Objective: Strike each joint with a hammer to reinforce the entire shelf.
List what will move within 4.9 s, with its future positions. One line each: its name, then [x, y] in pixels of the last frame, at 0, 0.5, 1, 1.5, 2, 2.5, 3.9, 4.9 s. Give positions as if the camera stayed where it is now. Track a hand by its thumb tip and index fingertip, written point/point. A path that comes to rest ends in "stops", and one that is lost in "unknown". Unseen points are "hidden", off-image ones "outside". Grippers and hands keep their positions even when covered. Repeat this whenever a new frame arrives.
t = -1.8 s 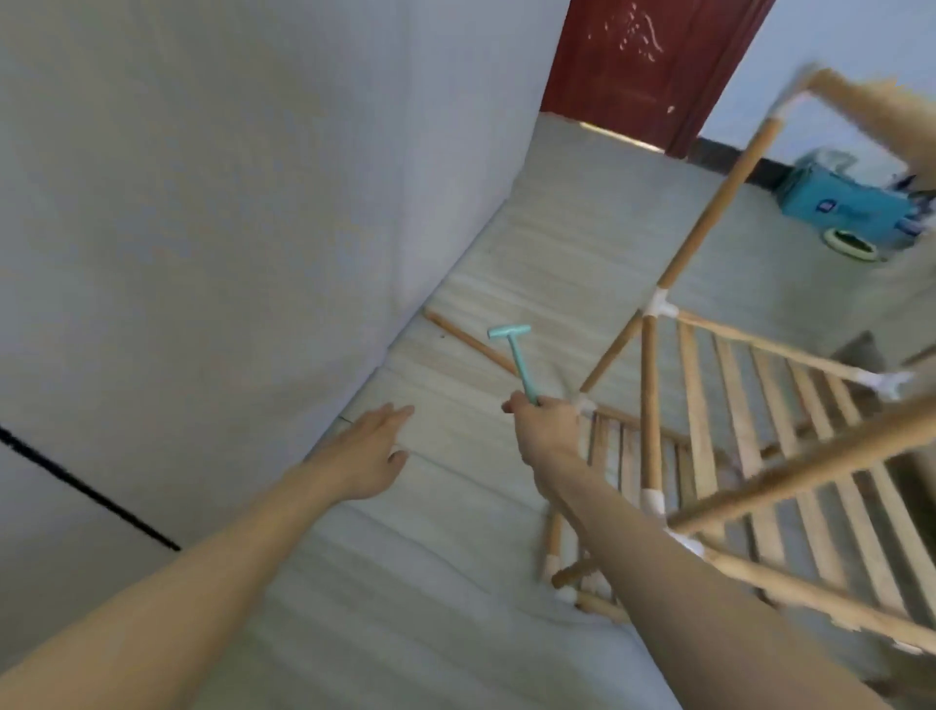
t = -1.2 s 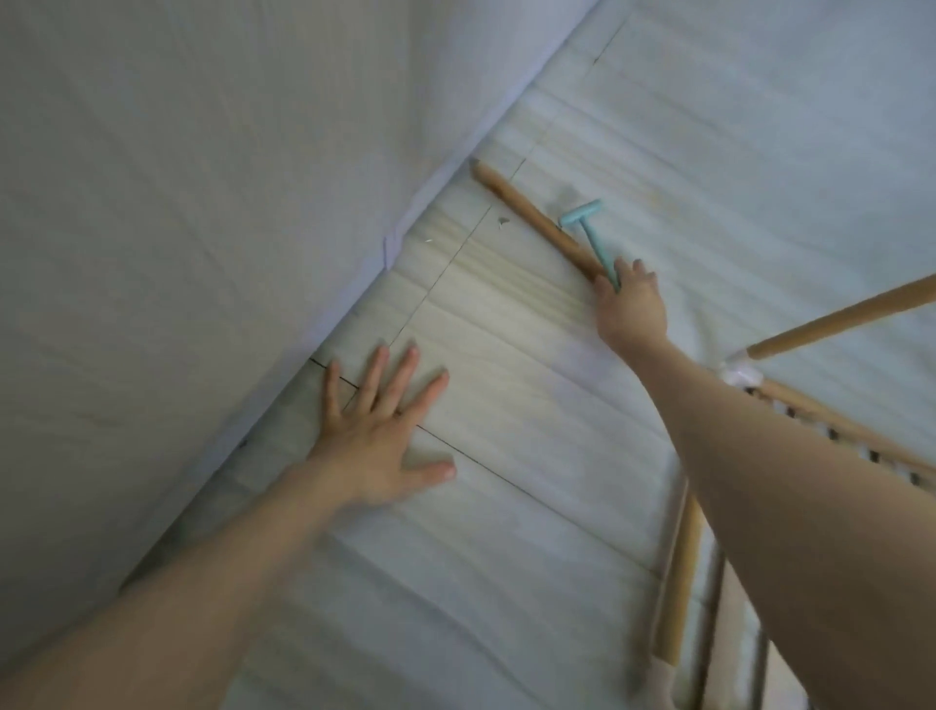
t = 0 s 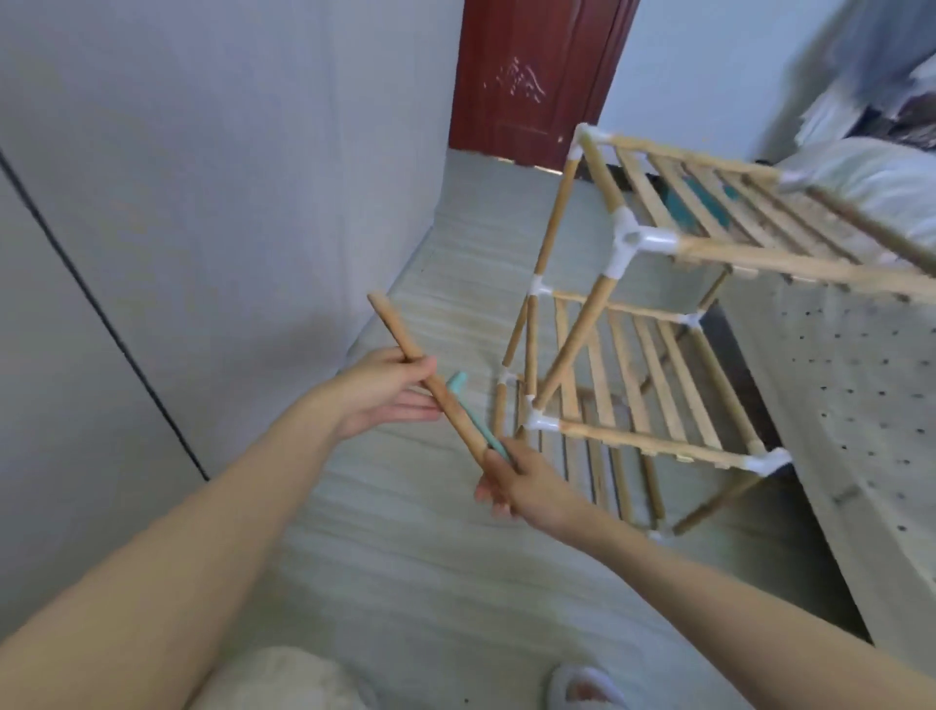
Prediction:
small teal hammer: [480, 422] [781, 481] [836, 441] [793, 455] [794, 457] [793, 455] outside outside
wooden rod: [433, 381] [631, 416] [793, 399] [786, 410] [801, 425] [814, 408] [838, 409] [888, 425]
left hand: [438, 360]/[437, 370] [644, 418]/[672, 415] [800, 413]/[837, 407] [796, 423]/[837, 418] [804, 437]/[847, 431] [820, 421]/[861, 414] [846, 424]/[843, 431] [921, 455]/[908, 458]
right hand: [483, 448]/[480, 464] [811, 514]/[795, 517] [823, 459]/[800, 457] [789, 476]/[762, 474] [789, 477]/[764, 476] [789, 479]/[765, 477] outside outside/[933, 369]

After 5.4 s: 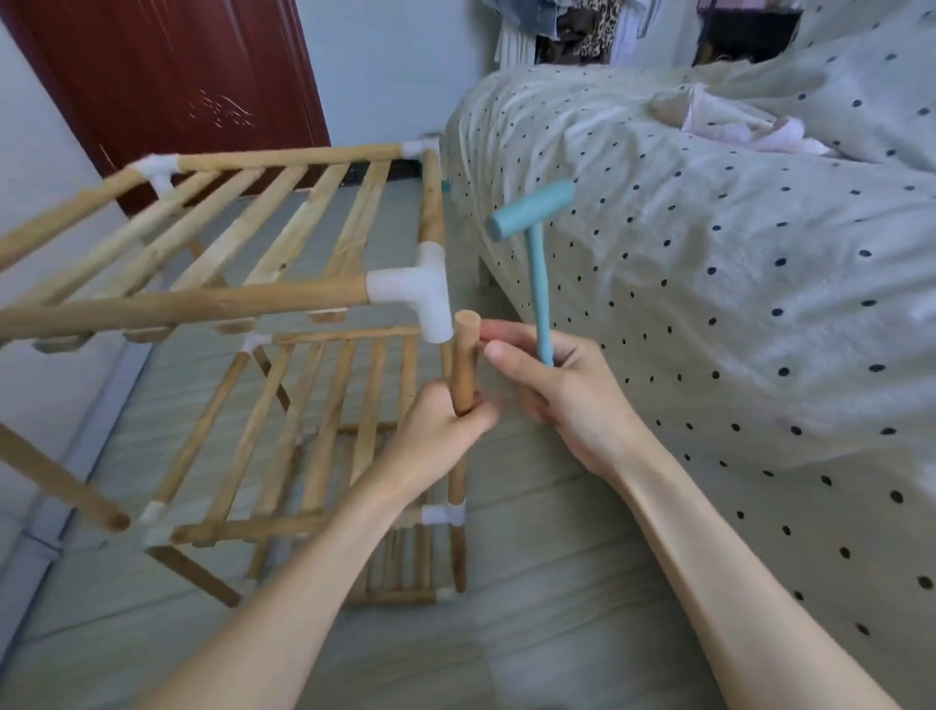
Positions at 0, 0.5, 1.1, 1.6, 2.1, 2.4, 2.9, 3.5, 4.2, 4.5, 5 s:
small teal hammer: [538, 278] [525, 294] [493, 307] [502, 310] [520, 269] [491, 185] [383, 159] [401, 144] [404, 162] [411, 176] [410, 224]
wooden rod: [462, 392] [460, 415] [449, 415] [451, 429] [445, 422] [445, 422] [128, 539] outside outside outside hidden
three-tier wooden slatted shelf: [300, 388] [296, 401] [285, 396] [292, 392] [280, 400] [264, 399] [257, 392] [206, 405] [202, 404] [203, 411] [158, 455]
left hand: [511, 400]/[481, 419] [464, 271]/[412, 235] [461, 242]/[460, 251] [481, 278]/[489, 250] [476, 307]/[453, 226] [466, 322]/[442, 238] [76, 385]/[169, 291] outside/[6, 367] [16, 305]/[93, 338] [40, 317]/[84, 339] [9, 488]/outside
right hand: [486, 353]/[471, 336] [477, 348]/[450, 352] [451, 357]/[421, 356] [456, 357]/[424, 372] [489, 320]/[461, 332] [469, 232]/[451, 248] [386, 202]/[373, 230] [378, 173]/[378, 222] [392, 191]/[386, 228] [401, 215]/[387, 243] [455, 244]/[479, 301]

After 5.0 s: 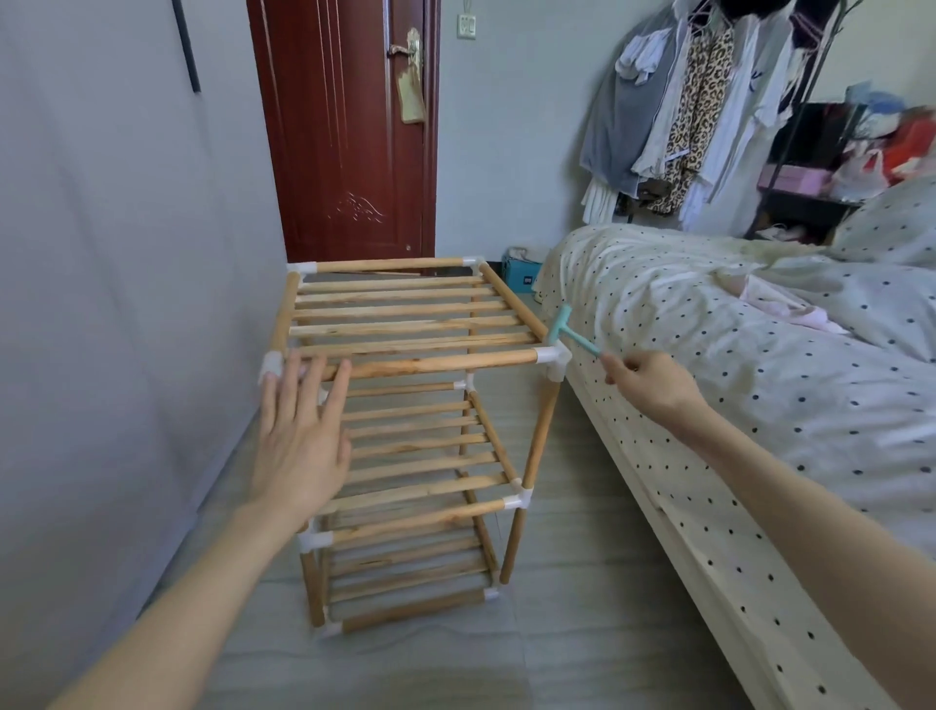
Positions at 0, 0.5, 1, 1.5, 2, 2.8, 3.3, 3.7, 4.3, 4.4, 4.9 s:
small teal hammer: [578, 338] [663, 237] [690, 253] [687, 253] [574, 326] [571, 302] [651, 346] [776, 243] [703, 308] [659, 350] [658, 365]
wooden rod: [292, 468] [292, 468] [292, 468] [292, 468] [292, 468] [526, 501] [605, 446] stops
three-tier wooden slatted shelf: [409, 439] [409, 439] [409, 439] [409, 439] [409, 439] [438, 438] [477, 440] stops
left hand: [334, 439]/[341, 365] [329, 439]/[338, 369] [331, 449]/[337, 373] [333, 443]/[338, 373] [341, 440]/[348, 366] [436, 374]/[453, 354] [486, 389]/[497, 334] [483, 396]/[503, 334] [479, 400]/[503, 338] stops
right hand: [603, 354]/[609, 387] [642, 314]/[629, 330] [674, 317]/[646, 355] [662, 323]/[641, 364] [587, 361]/[578, 392] [588, 326]/[574, 355] [696, 350]/[679, 390] [770, 323]/[743, 364] [720, 339]/[704, 384] [704, 370]/[693, 410] [698, 389]/[684, 415]

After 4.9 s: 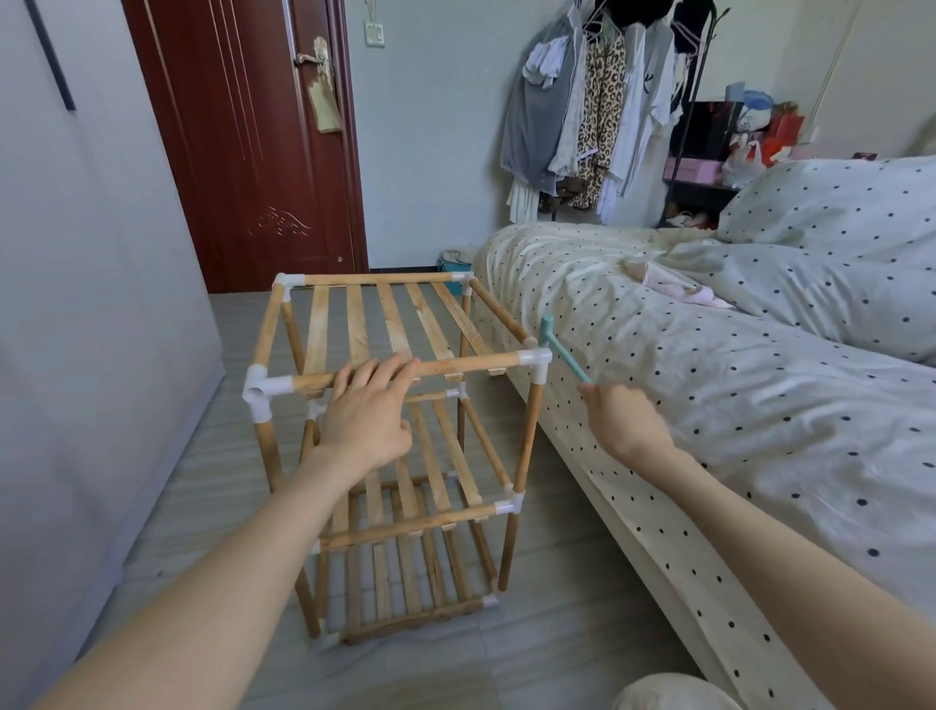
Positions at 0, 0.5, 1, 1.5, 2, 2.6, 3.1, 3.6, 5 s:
small teal hammer: [565, 354] [557, 359] [405, 326] [477, 313] [557, 241] [474, 377] [496, 323] [535, 255] [414, 301]
wooden rod: [528, 438] [528, 438] [527, 415] [503, 383] [488, 357] [488, 357] [488, 357] [488, 357] [331, 324]
three-tier wooden slatted shelf: [402, 451] [402, 451] [394, 446] [381, 443] [374, 436] [372, 439] [372, 439] [372, 439] [343, 445]
left hand: [402, 412]/[417, 344] [400, 411]/[416, 342] [216, 417]/[258, 356] [331, 409]/[383, 360] [319, 398]/[360, 340] [328, 401]/[365, 344] [329, 407]/[367, 351] [332, 410]/[367, 350] [286, 417]/[316, 366]
right hand: [601, 372]/[592, 397] [591, 367]/[582, 397] [429, 358]/[435, 358] [494, 331]/[479, 357] [545, 318]/[537, 346] [523, 377]/[528, 417] [521, 365]/[519, 401] [529, 332]/[535, 369] [437, 339]/[431, 373]

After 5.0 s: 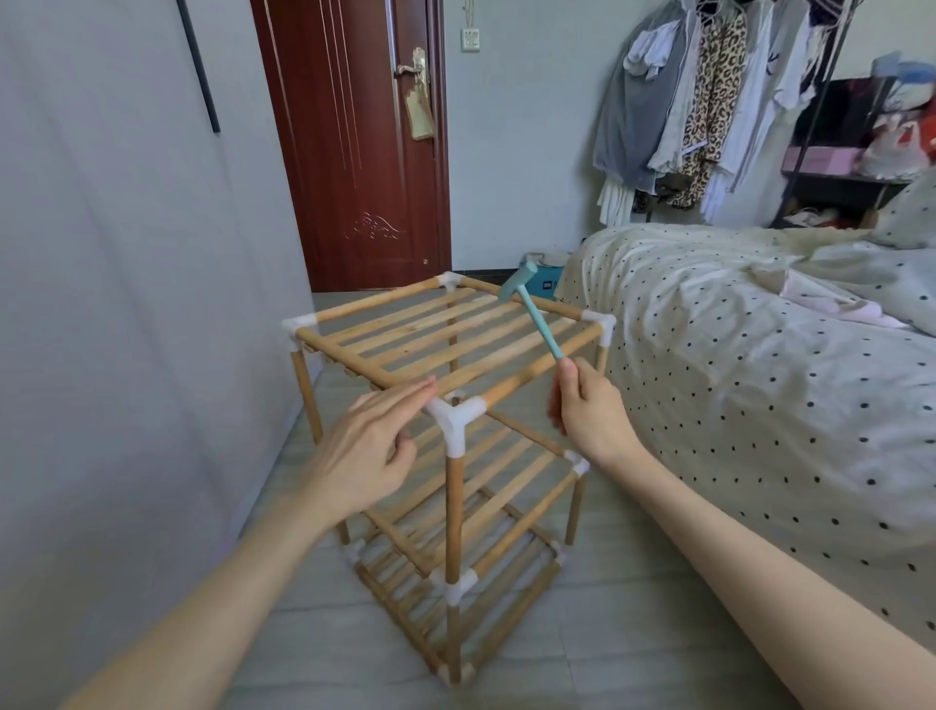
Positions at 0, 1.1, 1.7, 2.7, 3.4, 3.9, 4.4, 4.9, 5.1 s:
small teal hammer: [537, 315] [581, 282] [510, 410] [636, 352] [579, 305] [658, 310] [636, 284] [684, 250] [678, 260]
wooden rod: [452, 337] [429, 342] [429, 342] [480, 351] [565, 355] [590, 395] [579, 443] stops
three-tier wooden slatted shelf: [456, 461] [444, 466] [444, 466] [456, 478] [443, 486] [455, 495] [444, 485] stops
left hand: [407, 430]/[434, 379] [413, 438]/[442, 372] [406, 439]/[440, 375] [422, 423]/[418, 390] [313, 413]/[318, 380] [532, 438]/[504, 460] [350, 441]/[379, 420] [374, 426]/[375, 424] [379, 426]/[381, 423]
right hand: [559, 356]/[551, 393] [601, 358]/[602, 410] [564, 409]/[572, 452] [674, 379]/[658, 386] [600, 339]/[569, 366] [673, 347]/[655, 378] [668, 295]/[660, 329] [683, 335]/[671, 355] [709, 304]/[690, 344]

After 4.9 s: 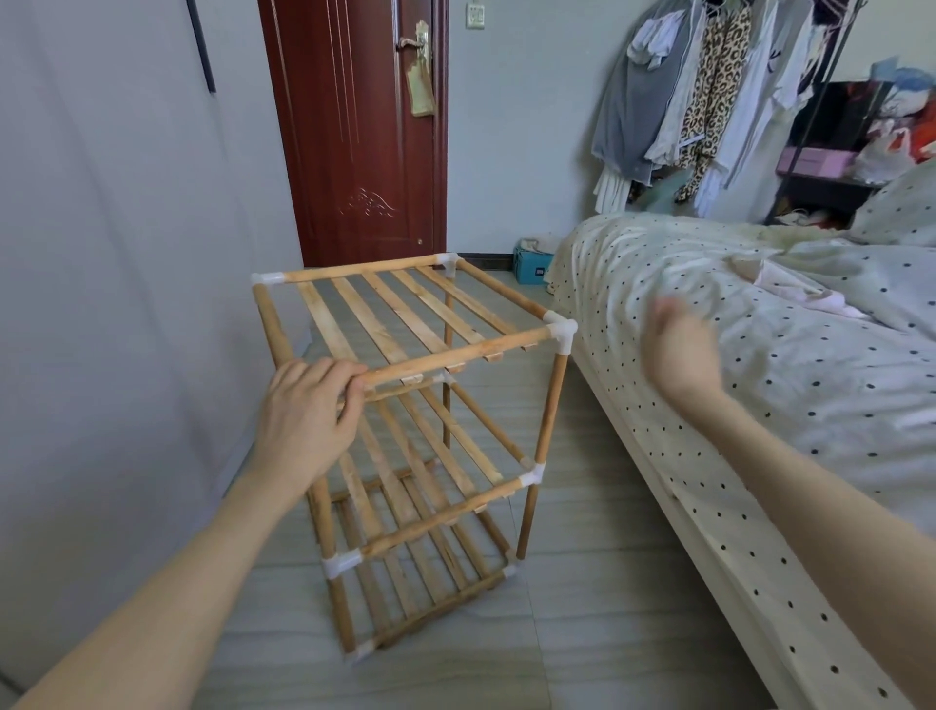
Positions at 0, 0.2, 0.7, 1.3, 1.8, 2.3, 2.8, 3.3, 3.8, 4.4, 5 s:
small teal hammer: [658, 227] [652, 236] [594, 331] [582, 363] [529, 456] [533, 437] [520, 348] [430, 357] [405, 430] [499, 410] [447, 462]
wooden rod: [551, 408] [551, 408] [551, 408] [527, 418] [528, 436] [527, 411] [456, 331] [333, 432] [316, 533] [318, 523] [318, 523]
three-tier wooden slatted shelf: [420, 439] [420, 439] [420, 439] [402, 433] [395, 438] [399, 423] [392, 426] [411, 457] [402, 484] stops
left hand: [357, 377]/[359, 378] [362, 378]/[364, 378] [371, 386]/[367, 378] [306, 384]/[307, 355] [422, 524]/[421, 482] [414, 533]/[433, 503] [444, 484]/[450, 454] [439, 508]/[440, 494] [421, 558]/[434, 550] [336, 554]/[345, 484] [324, 580]/[331, 504]
right hand: [652, 308]/[641, 328] [677, 278]/[658, 317] [618, 368]/[611, 378] [570, 384]/[560, 392] [530, 476]/[515, 485] [528, 467]/[519, 478] [526, 380]/[525, 403] [443, 387]/[452, 401] [420, 459]/[430, 470] [504, 466]/[489, 484] [464, 510]/[455, 545]

